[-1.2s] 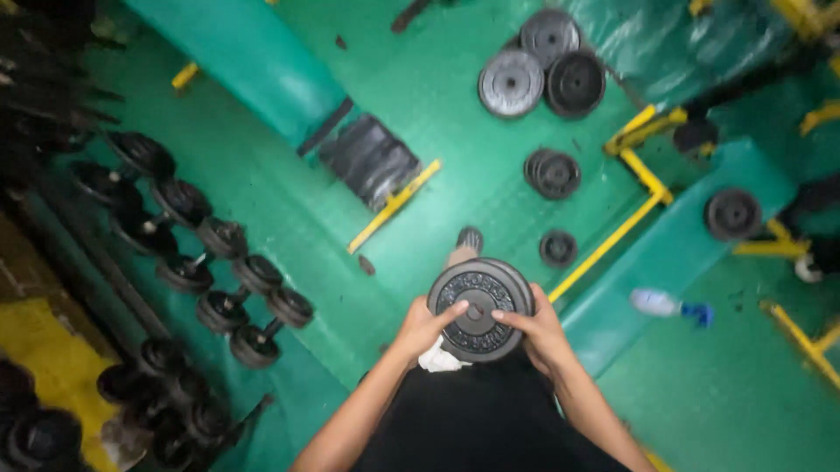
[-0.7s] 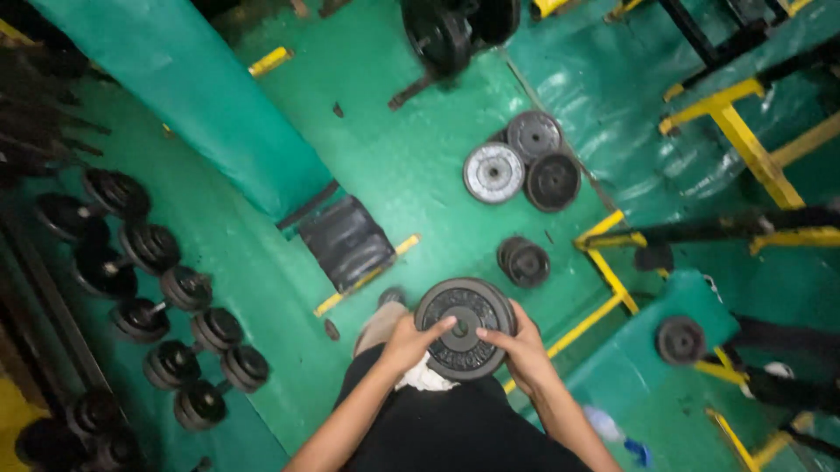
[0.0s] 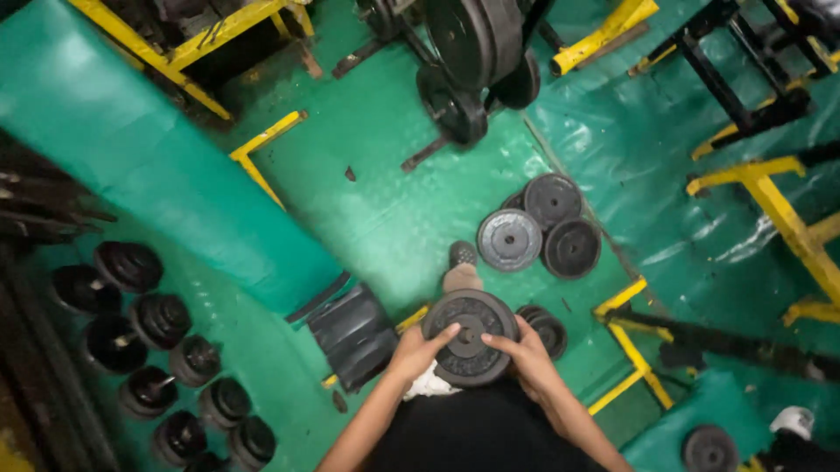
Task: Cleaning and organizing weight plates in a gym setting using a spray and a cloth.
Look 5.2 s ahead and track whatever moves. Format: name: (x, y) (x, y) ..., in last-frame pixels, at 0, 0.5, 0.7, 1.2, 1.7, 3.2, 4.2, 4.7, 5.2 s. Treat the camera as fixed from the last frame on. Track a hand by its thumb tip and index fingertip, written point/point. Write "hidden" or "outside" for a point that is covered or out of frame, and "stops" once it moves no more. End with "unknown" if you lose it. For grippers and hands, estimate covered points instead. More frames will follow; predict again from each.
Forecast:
small dark gray weight plates: (469, 337) (476, 184) (439, 151) (336, 52) outside outside outside outside outside
small white cleaning cloth: (428, 383) (452, 239) (426, 207) (309, 101) outside outside outside stops
left hand: (454, 326)/(452, 318) (465, 176)/(455, 179) (428, 144)/(420, 155) (306, 34)/(312, 61) outside outside outside outside outside
right hand: (485, 334)/(486, 310) (497, 177)/(496, 166) (462, 133)/(460, 131) (363, 36)/(367, 46) outside outside outside outside outside

